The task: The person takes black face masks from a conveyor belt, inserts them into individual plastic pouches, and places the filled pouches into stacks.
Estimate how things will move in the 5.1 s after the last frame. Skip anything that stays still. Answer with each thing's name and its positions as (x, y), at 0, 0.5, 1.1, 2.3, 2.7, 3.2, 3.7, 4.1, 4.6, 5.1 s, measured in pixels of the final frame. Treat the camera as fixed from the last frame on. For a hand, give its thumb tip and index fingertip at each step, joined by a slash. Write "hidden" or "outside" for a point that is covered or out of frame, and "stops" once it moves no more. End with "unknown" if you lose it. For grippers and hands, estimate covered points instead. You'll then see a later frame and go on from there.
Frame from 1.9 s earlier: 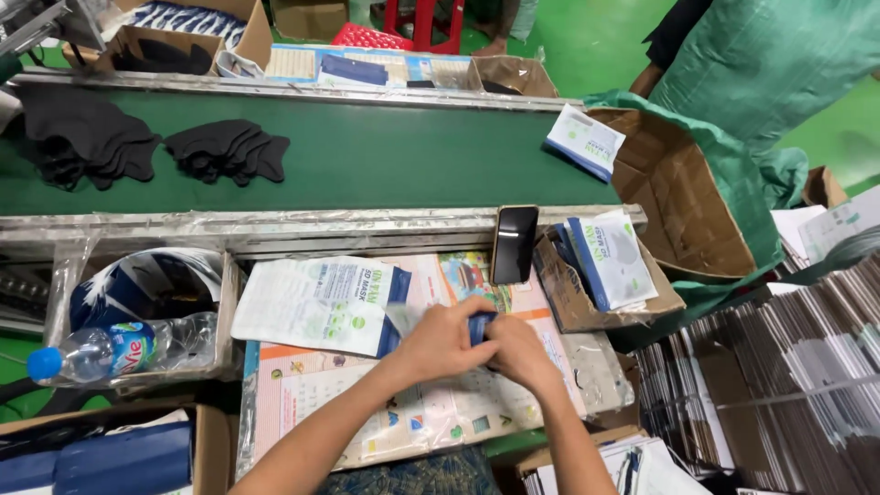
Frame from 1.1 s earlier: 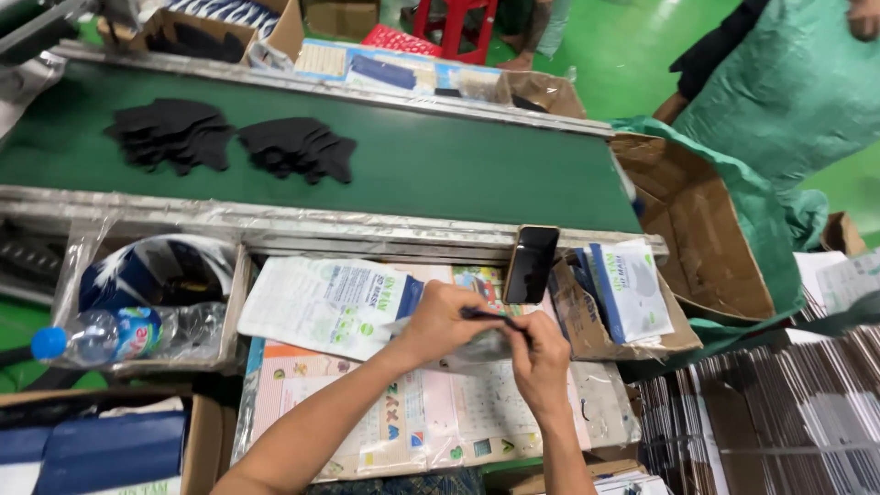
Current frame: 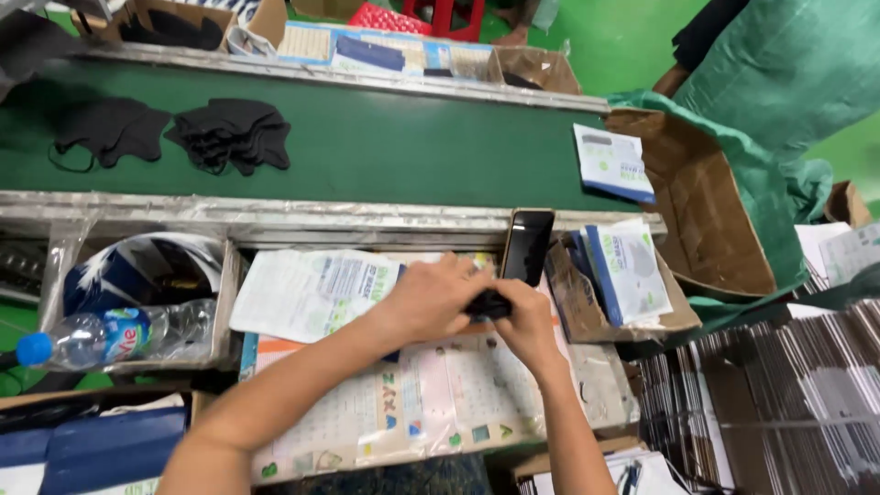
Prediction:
white and blue mask pouch: (327, 296) (327, 296) (327, 296) (422, 352) (439, 366) (452, 355) (454, 289) (558, 160) (554, 169) (554, 169)
bunch of black face masks: (487, 302) (460, 367) (454, 362) hidden hidden hidden hidden hidden hidden hidden
bunch of black face masks: (230, 135) (230, 135) (230, 135) (230, 135) (230, 135) (230, 135) (230, 135) (297, 138) (490, 299) (476, 361)
left hand: (468, 314)/(476, 280) (481, 391)/(447, 293) (460, 350)/(451, 301) (474, 371)/(471, 359) (465, 375)/(469, 326) (482, 337)/(478, 329) (446, 259)/(443, 248) (348, 169)/(301, 111) (485, 329)/(485, 284) (475, 392)/(468, 293)
right hand: (501, 317)/(492, 278) (460, 380)/(481, 343) (463, 368)/(471, 339) (473, 388)/(476, 384) (485, 381)/(480, 357) (496, 342)/(499, 336) (475, 275)/(475, 255) (601, 189)/(644, 167) (503, 315)/(494, 276) (484, 376)/(500, 323)

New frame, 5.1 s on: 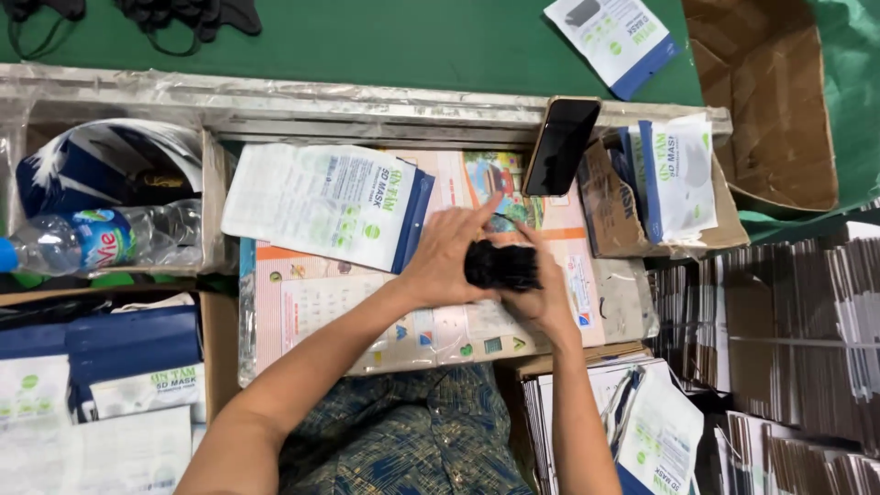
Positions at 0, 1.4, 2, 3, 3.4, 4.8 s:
white and blue mask pouch: (341, 206) (358, 209) (358, 220) stops
bunch of black face masks: (500, 265) (483, 252) (491, 272) (449, 274) (471, 248) (635, 241)
single black face mask: hidden hidden hidden (318, 191) (94, 330) (133, 401)
left hand: (496, 295)/(498, 191) (425, 232)/(427, 226) (499, 272)/(500, 254) (269, 202)/(269, 186) (62, 337)/(32, 325) (212, 225)/(188, 192)
right hand: (505, 279)/(528, 225) (456, 273)/(473, 252) (472, 271)/(491, 243) (472, 279)/(463, 248) (464, 269)/(484, 244) (640, 252)/(653, 239)

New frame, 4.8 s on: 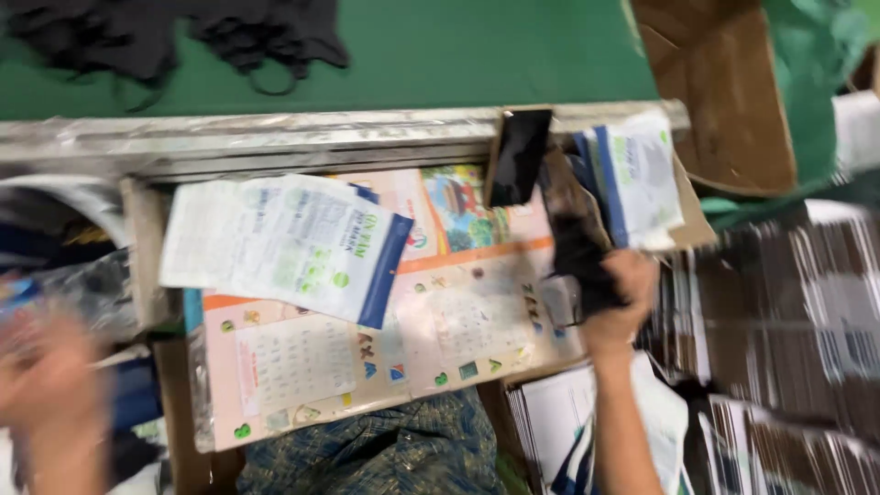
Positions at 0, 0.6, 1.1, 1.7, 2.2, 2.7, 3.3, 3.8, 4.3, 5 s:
white and blue mask pouch: (330, 252) (330, 252) (330, 252) (330, 252) (330, 252) (330, 252) (320, 251) (391, 277) (416, 302) (445, 243)
bunch of black face masks: (587, 268) (499, 266) stops
bunch of black face masks: (268, 33) (279, 31) (440, 264) (452, 290) (428, 331) (434, 376) (471, 303) (413, 308) hidden hidden
left hand: (156, 293)/(125, 263) (316, 66)/(291, 25) (413, 263)/(408, 230) (439, 369)/(423, 287) (422, 364)/(399, 293) (417, 377)/(445, 310) (382, 278)/(375, 270) (404, 302)/(381, 246) (428, 336)/(420, 286) (411, 221)/(417, 210)
right hand: (602, 269)/(612, 256) (517, 317)/(525, 269) (464, 272)/(477, 218) (478, 308)/(494, 276) (437, 349)/(452, 315) (429, 362)/(448, 292) (452, 324)/(470, 286) (409, 312)/(424, 277) (454, 316)/(453, 299) (488, 253)/(489, 241)

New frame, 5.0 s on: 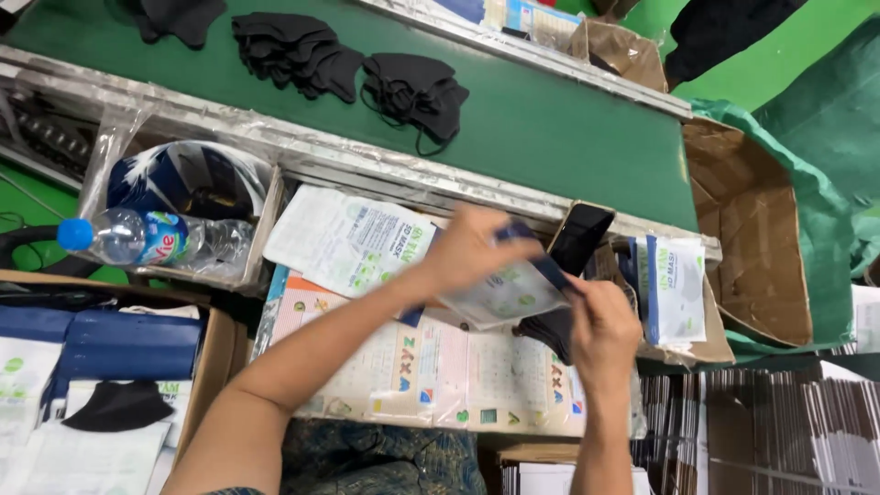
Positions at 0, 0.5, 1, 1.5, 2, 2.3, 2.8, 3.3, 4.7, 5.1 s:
white and blue mask pouch: (506, 282) (629, 158) (629, 158) (629, 158) (629, 158) (629, 158) (629, 158) (629, 158) (629, 158) hidden
bunch of black face masks: (414, 94) (421, 93) (442, 88) (443, 99) (438, 87) (439, 71) (429, 111) (473, 169) (480, 356) (485, 368)
left hand: (523, 243)/(528, 237) (469, 94)/(433, 55) (450, 99)/(434, 72) (436, 63)/(430, 56) (414, 19)/(411, 21) outside (224, 182)/(237, 166) (311, 176)/(320, 176) (467, 378)/(460, 294) (472, 379)/(500, 312)
right hand: (573, 289)/(577, 279) (542, 118)/(559, 103) (450, 105)/(473, 112) (460, 87)/(482, 93) (456, 99)/(483, 96) (528, 23)/(522, 11) (433, 121)/(450, 91) (487, 162)/(478, 142) (478, 373)/(493, 339) (471, 369)/(494, 323)

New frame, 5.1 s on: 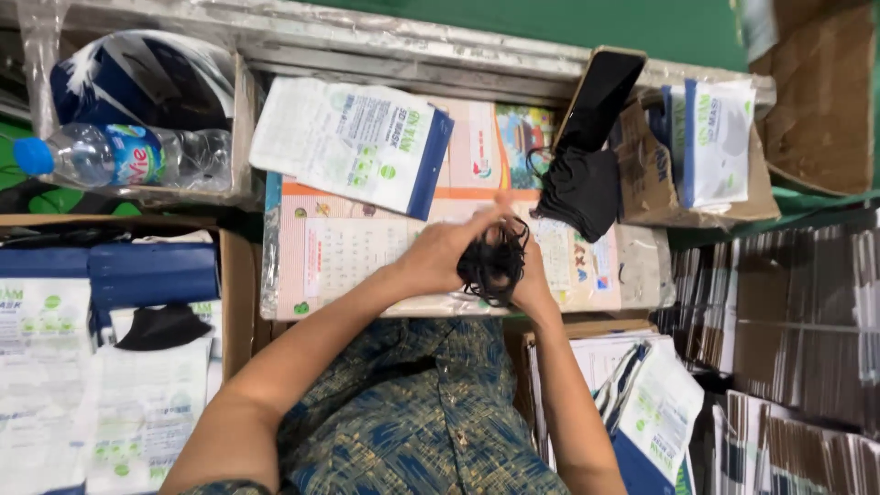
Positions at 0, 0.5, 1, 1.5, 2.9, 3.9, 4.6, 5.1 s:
white and blue mask pouch: (362, 144) (353, 153) (428, 195) (478, 216) outside (695, 43) hidden hidden
bunch of black face masks: (492, 261) (532, 211) (500, 202) (507, 213) hidden hidden hidden hidden
bunch of black face masks: outside outside outside outside outside (492, 250) (638, 368) (501, 231)
left hand: (481, 274)/(503, 200) (439, 175)/(425, 163) (442, 189)/(441, 189) (490, 237)/(494, 184) outside (494, 287)/(485, 180) (455, 252)/(463, 185) (487, 273)/(486, 242)
right hand: (481, 265)/(501, 215) (514, 226)/(538, 202) (481, 215)/(503, 192) (510, 247)/(514, 228) (765, 33)/(803, 32) (481, 280)/(505, 238) (570, 275)/(576, 240) (530, 250)/(546, 225)

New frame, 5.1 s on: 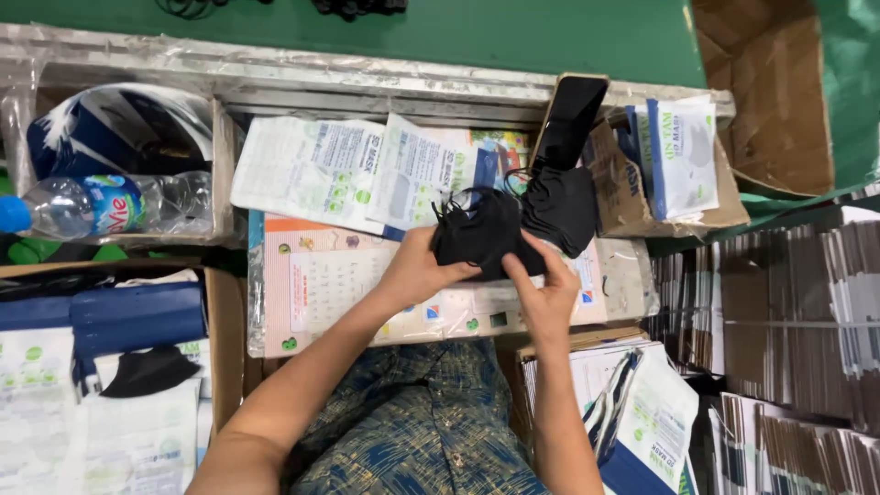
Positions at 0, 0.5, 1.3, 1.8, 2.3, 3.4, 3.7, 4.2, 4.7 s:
white and blue mask pouch: (432, 173) (432, 173) (437, 212) (507, 254) (488, 261) (491, 204) (587, 59) outside hidden
bunch of black face masks: (484, 234) (510, 299) (516, 222) (523, 243) hidden hidden hidden hidden hidden
bunch of black face masks: (360, 7) (360, 7) (360, 7) (360, 7) (360, 7) (360, 7) (360, 7) (493, 29) (481, 246)
left hand: (472, 276)/(470, 245) (477, 303)/(494, 290) (450, 204)/(452, 198) (501, 258)/(505, 215) (509, 271)/(512, 232) (525, 189)/(525, 175) outside (454, 70)/(450, 67) (473, 282)/(455, 173)
right hand: (513, 251)/(527, 225) (498, 290)/(515, 246) (492, 237)/(509, 214) (520, 269)/(527, 251) (521, 269)/(523, 261) (537, 187)/(546, 188) (685, 86)/(681, 103) (549, 153)/(629, 73) (477, 267)/(488, 226)

